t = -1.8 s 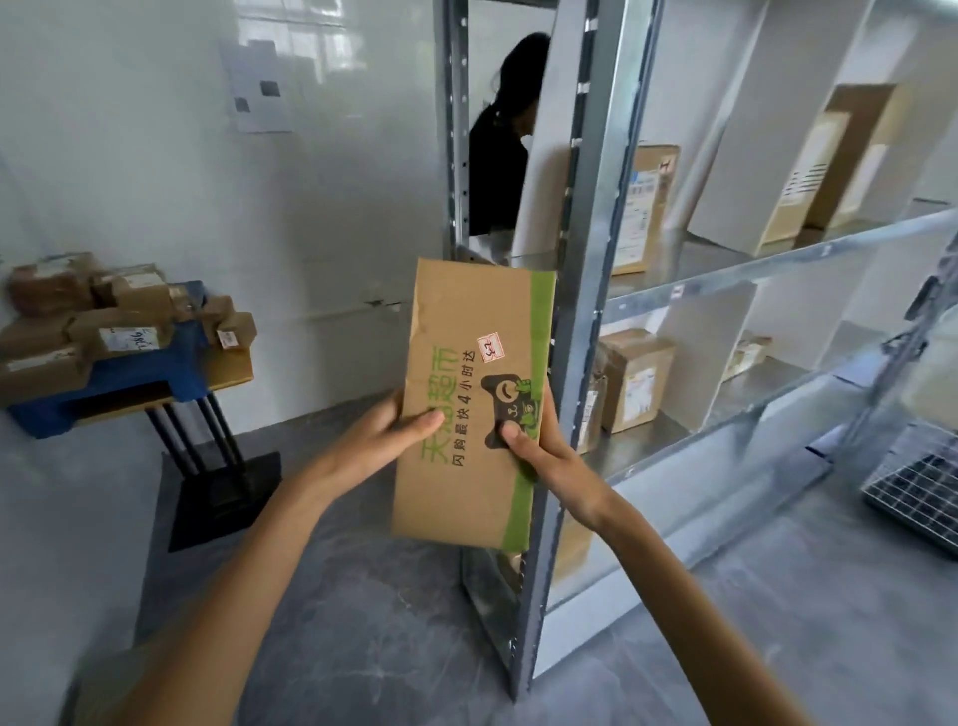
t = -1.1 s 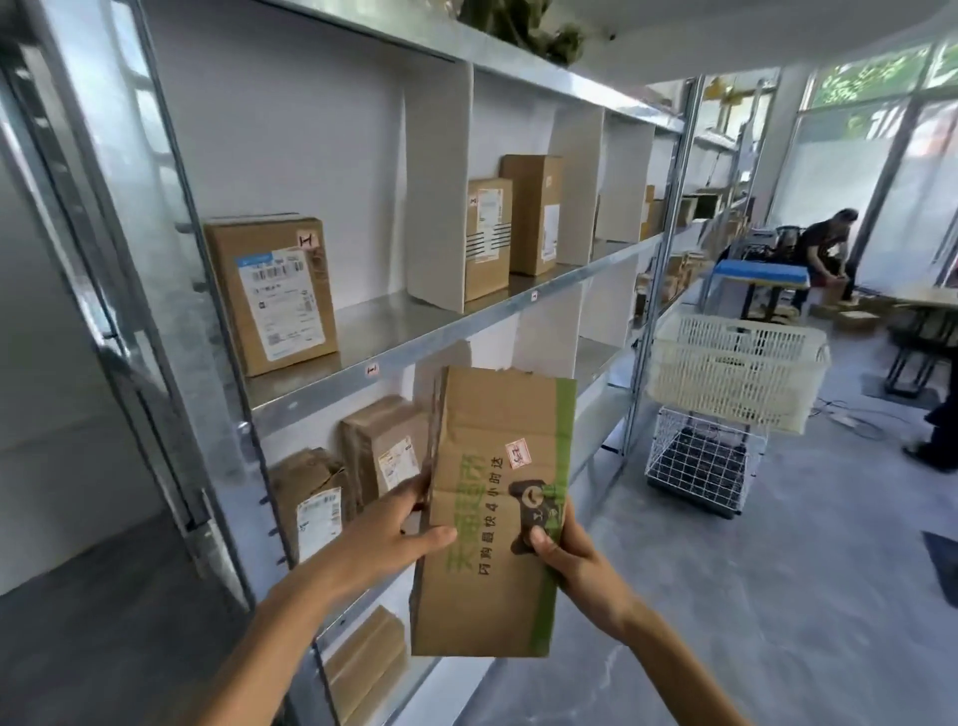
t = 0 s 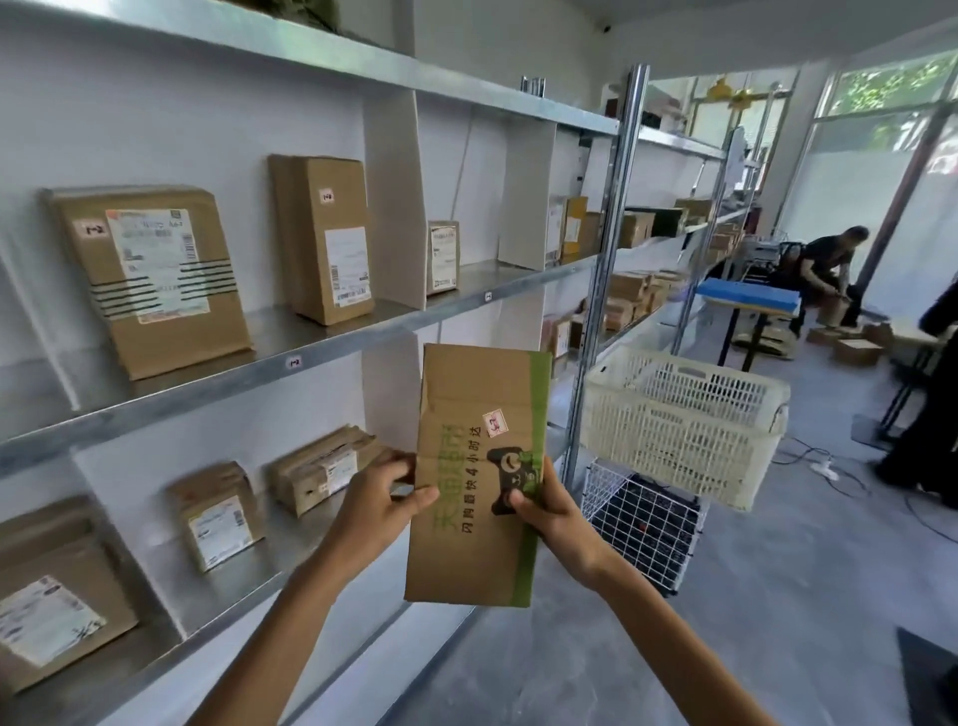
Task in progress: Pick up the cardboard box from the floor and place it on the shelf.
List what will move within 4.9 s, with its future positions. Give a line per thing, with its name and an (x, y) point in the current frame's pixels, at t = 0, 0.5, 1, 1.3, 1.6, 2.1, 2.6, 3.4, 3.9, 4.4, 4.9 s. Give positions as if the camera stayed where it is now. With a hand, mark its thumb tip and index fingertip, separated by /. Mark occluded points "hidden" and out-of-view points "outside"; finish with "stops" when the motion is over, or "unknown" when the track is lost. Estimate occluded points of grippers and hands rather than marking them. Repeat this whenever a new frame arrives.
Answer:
cardboard box with green edge and cat print: (477, 475) (558, 409) (574, 383) (535, 365) (505, 356) (485, 358) (484, 357) hidden hidden hidden hidden
left hand: (435, 489)/(442, 472) (533, 421)/(537, 408) (551, 396)/(553, 389) (505, 342)/(520, 367) (481, 328)/(495, 359) (467, 349)/(481, 356) (465, 452)/(456, 466) outside outside unknown
right hand: (507, 492)/(515, 443) (586, 422)/(580, 404) (596, 401)/(590, 381) (559, 357)/(552, 364) (522, 336)/(513, 352) (499, 343)/(493, 353) (506, 407)/(500, 417) (465, 723)/outside outside outside outside

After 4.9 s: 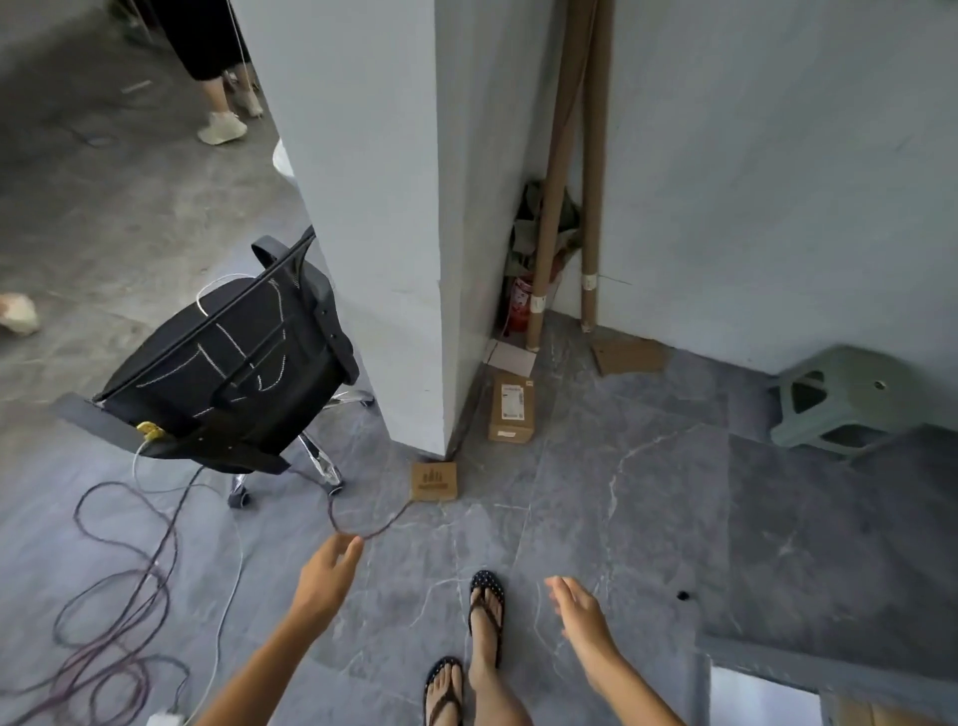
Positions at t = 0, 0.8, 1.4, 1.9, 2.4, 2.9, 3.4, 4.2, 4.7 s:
small cardboard box with handwritten label: (434, 481) (434, 481) (480, 479) (657, 337) outside outside outside outside hidden
left hand: (359, 543)/(361, 544) (405, 488)/(397, 483) (463, 477)/(452, 470) (645, 340)/(623, 330) outside outside outside outside unknown
right hand: (551, 584)/(538, 593) (456, 489)/(460, 478) (501, 483)/(506, 479) (702, 319)/(725, 299) outside outside outside unknown

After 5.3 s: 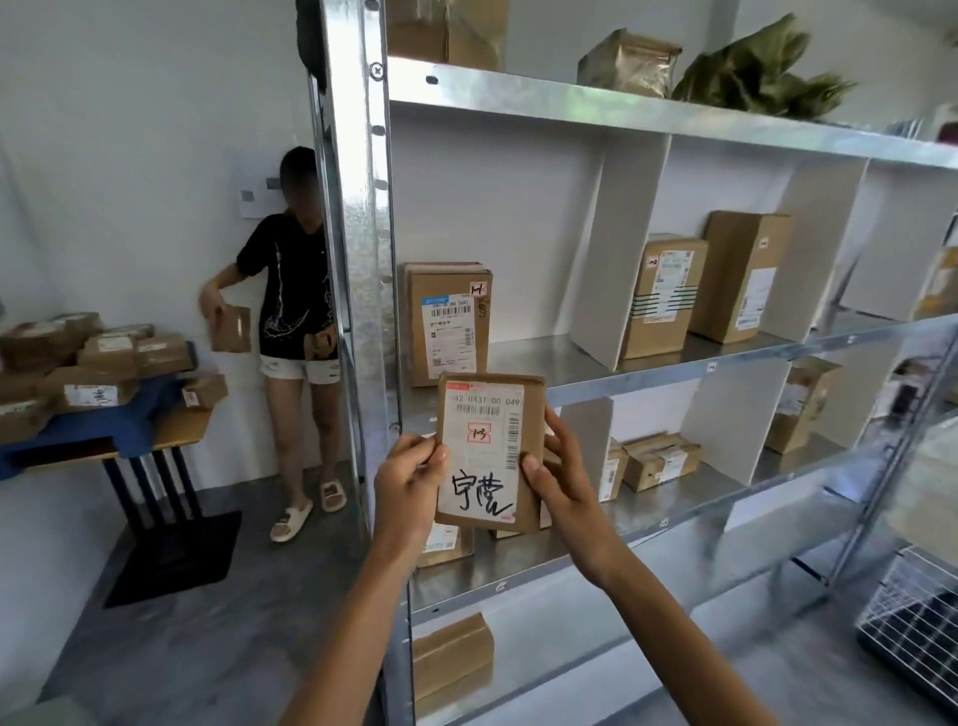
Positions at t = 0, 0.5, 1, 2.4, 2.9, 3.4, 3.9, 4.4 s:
small cardboard box with handwritten label: (489, 451) (712, 460) outside (892, 288) (876, 281) (921, 279) hidden hidden
left hand: (442, 446)/(455, 445) (626, 447)/(637, 453) (860, 423)/(867, 429) (869, 307)/(857, 288) (837, 309)/(840, 299) (846, 344)/(838, 338) (918, 609)/(900, 607) outside
right hand: (525, 461)/(541, 408) (737, 474)/(743, 422) outside (888, 300)/(886, 284) (861, 296)/(861, 280) (858, 336)/(845, 326) (840, 475)/(831, 487) (760, 694)/(777, 718)

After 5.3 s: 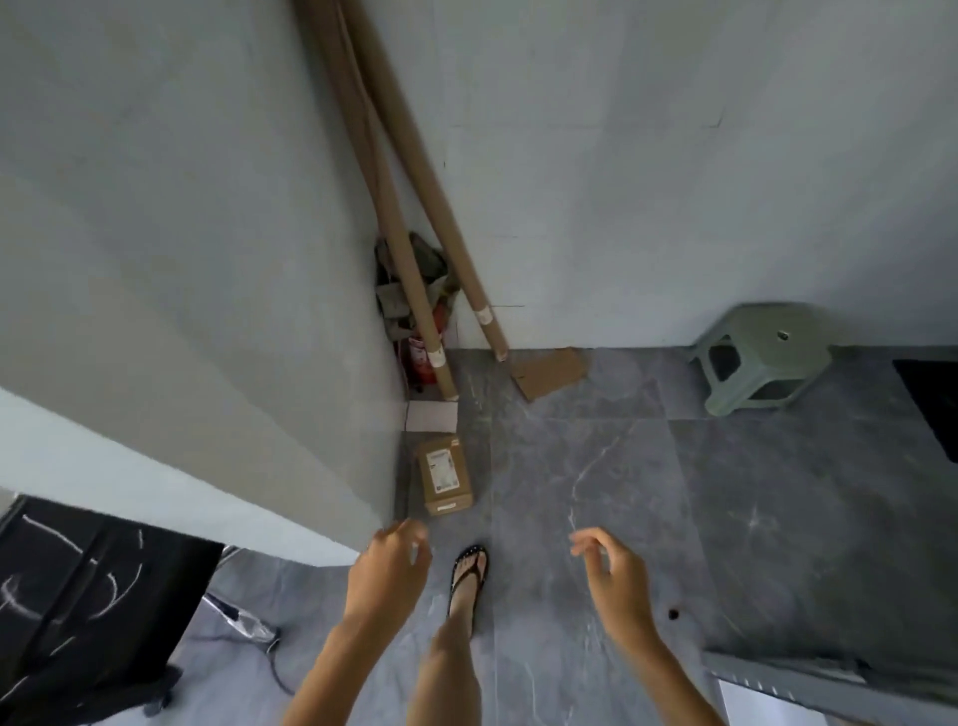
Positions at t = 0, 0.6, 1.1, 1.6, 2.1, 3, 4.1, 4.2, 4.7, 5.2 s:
wide cardboard box with white label: (445, 475) (445, 475) (449, 474) (576, 348) outside hidden hidden hidden hidden hidden
left hand: (420, 539)/(428, 540) (424, 473)/(420, 476) (440, 481)/(440, 480) (544, 350)/(540, 342) outside unknown
right hand: (582, 543)/(567, 544) (494, 476)/(490, 474) (468, 473)/(466, 468) (594, 363)/(605, 351) outside unknown

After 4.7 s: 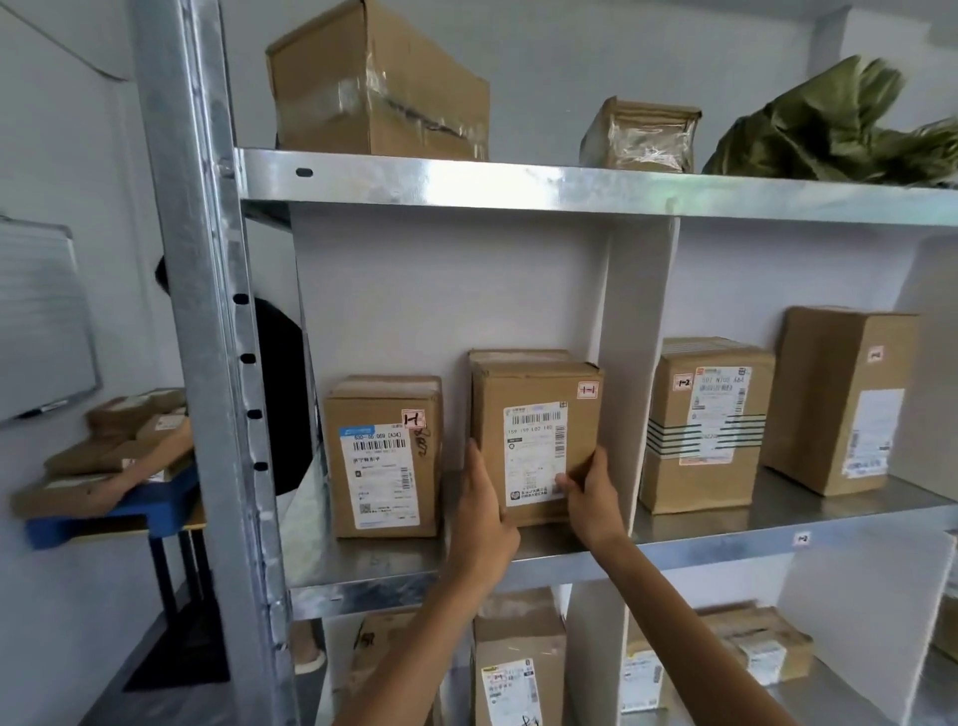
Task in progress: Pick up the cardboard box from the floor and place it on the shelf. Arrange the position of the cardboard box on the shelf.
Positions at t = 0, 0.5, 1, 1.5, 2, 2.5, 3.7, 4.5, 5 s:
left hand: (509, 515)/(469, 440) (504, 505)/(469, 438) (368, 505)/(331, 445) (365, 514)/(338, 457) (364, 519)/(324, 458) (351, 520)/(315, 466) (706, 515)/(694, 477) (696, 522)/(703, 494) (849, 504)/(851, 461)
right hand: (564, 478)/(580, 449) (557, 476)/(575, 460) (490, 524)/(485, 472) (403, 509)/(436, 444) (403, 517)/(437, 444) (424, 512)/(448, 455) (775, 507)/(772, 465) (769, 506)/(764, 462) (911, 482)/(908, 449)

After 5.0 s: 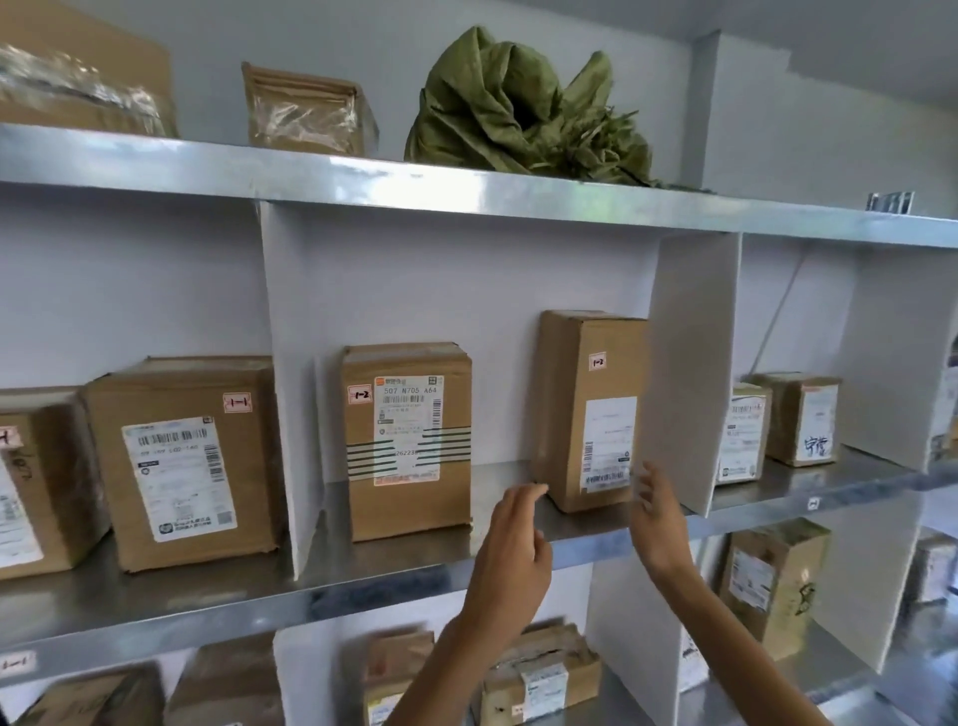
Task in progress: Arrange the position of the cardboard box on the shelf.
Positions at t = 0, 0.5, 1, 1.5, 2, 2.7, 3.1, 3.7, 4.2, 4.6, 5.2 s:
tall narrow cardboard box: (593, 409) (565, 412) (547, 410) (541, 412) (541, 412) (541, 412) (541, 412) (541, 412) (541, 412) hidden hidden
small cardboard box with red-stamped label: (742, 434) (742, 434) (742, 434) (742, 434) (742, 434) (701, 424) (682, 425) (654, 431) stops
left hand: (540, 528)/(548, 480) (568, 489)/(548, 446) (553, 489)/(523, 445) (712, 523)/(716, 480) (801, 490)/(785, 439) (731, 467)/(705, 426) (722, 466)/(699, 429) (823, 467)/(797, 415) (822, 463)/(790, 422) (937, 474)/(952, 470) outside/(940, 399)
right hand: (633, 497)/(637, 461) (611, 485)/(607, 446) (595, 486)/(583, 442) (767, 531)/(735, 502) (803, 483)/(788, 451) (765, 476)/(744, 440) (758, 473)/(739, 439) (838, 464)/(822, 438) (841, 464)/(830, 431) outside outside/(957, 418)

